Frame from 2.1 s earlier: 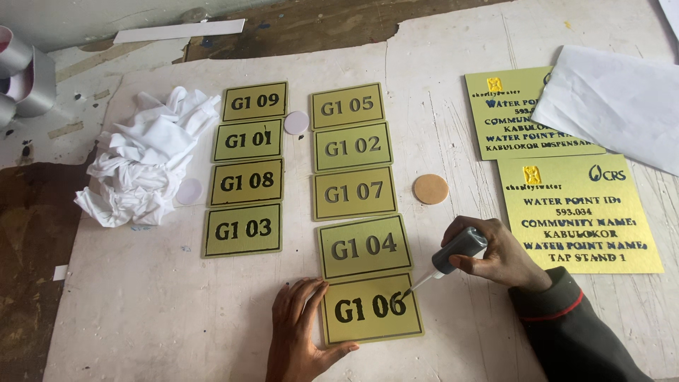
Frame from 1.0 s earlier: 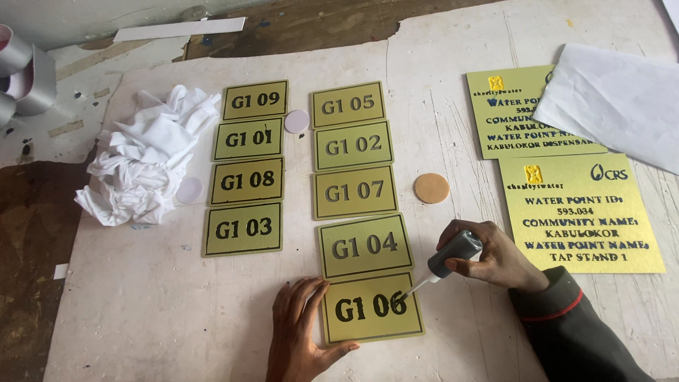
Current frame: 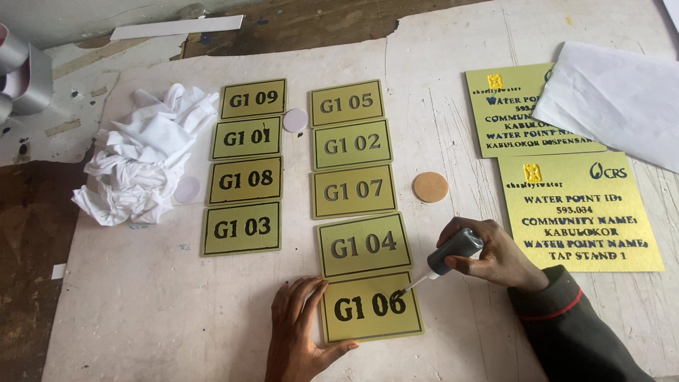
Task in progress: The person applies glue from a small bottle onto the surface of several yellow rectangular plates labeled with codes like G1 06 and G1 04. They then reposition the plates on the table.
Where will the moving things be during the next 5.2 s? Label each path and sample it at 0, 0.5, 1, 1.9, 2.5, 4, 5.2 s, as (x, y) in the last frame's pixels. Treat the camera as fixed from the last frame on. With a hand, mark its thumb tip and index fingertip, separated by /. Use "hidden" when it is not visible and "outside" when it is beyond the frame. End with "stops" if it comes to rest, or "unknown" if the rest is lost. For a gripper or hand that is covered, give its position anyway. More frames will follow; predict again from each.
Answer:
small dark glue bottle with white nozzle: (453, 251) (453, 251) (452, 251) (460, 245) (452, 251) (462, 247) (469, 233)
yellow plate labeled G1 06: (370, 307) (370, 307) (370, 307) (370, 307) (370, 307) (370, 307) (326, 314)
left hand: (360, 342)/(326, 283) (360, 343)/(326, 284) (360, 342)/(326, 284) (360, 341)/(327, 283) (360, 343)/(326, 285) (359, 343)/(324, 282) (314, 359)/(279, 295)
right hand: (443, 261)/(443, 250) (443, 260)/(444, 249) (443, 261)/(442, 249) (453, 253)/(452, 242) (442, 261)/(442, 249) (456, 256)/(451, 245) (475, 235)/(454, 230)

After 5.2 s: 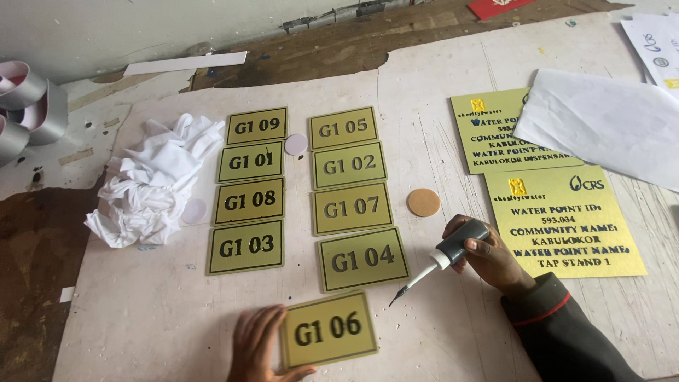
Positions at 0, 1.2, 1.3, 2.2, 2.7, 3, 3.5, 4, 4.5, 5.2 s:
small dark glue bottle with white nozzle: (459, 243) (356, 307) (340, 316) (298, 302) (366, 263) (390, 228) (412, 224) (435, 212) (428, 219) (422, 224)
yellow plate labeled G1 06: (328, 329) (270, 314) (264, 313) (260, 299) (244, 299) stops
yellow plate labeled G1 04: (363, 259) (363, 259) (363, 259) (363, 259) (363, 259) (354, 265) (377, 268) stops
left hand: (317, 374)/(282, 310) (253, 352)/(240, 280) (247, 349)/(231, 280) (246, 333)/(227, 270) (338, 323)/(318, 265) (365, 305)/(337, 249) (368, 307)/(349, 243) stops
right hand: (465, 244)/(446, 242) (350, 327)/(351, 303) (333, 333)/(332, 312) (294, 316)/(284, 293) (357, 272)/(356, 258) (385, 242)/(381, 222) (415, 223)/(405, 222) (431, 211)/(427, 208) (421, 219)/(421, 215) (413, 226)/(414, 222)

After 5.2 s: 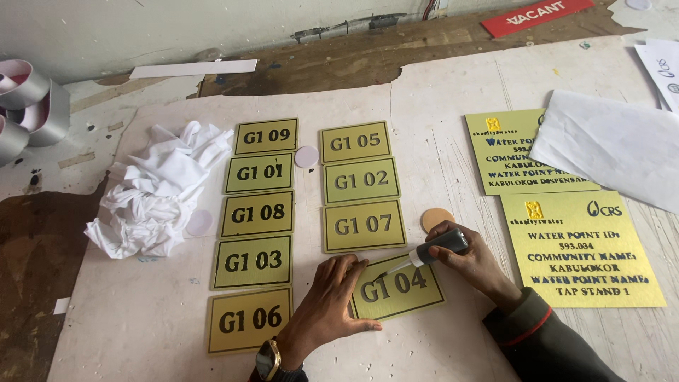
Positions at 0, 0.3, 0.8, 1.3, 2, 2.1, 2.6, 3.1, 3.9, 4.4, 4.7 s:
small dark glue bottle with white nozzle: (439, 246) (441, 252) (443, 257) (442, 258) (436, 260) (436, 260) (434, 260) (433, 259) (431, 265) stops
right hand: (430, 249)/(430, 244) (426, 259)/(429, 251) (428, 264)/(432, 255) (427, 263)/(432, 254) (422, 265)/(425, 257) (422, 266)/(426, 257) (420, 267)/(422, 256) (420, 266)/(422, 257) (418, 273)/(421, 260) stops

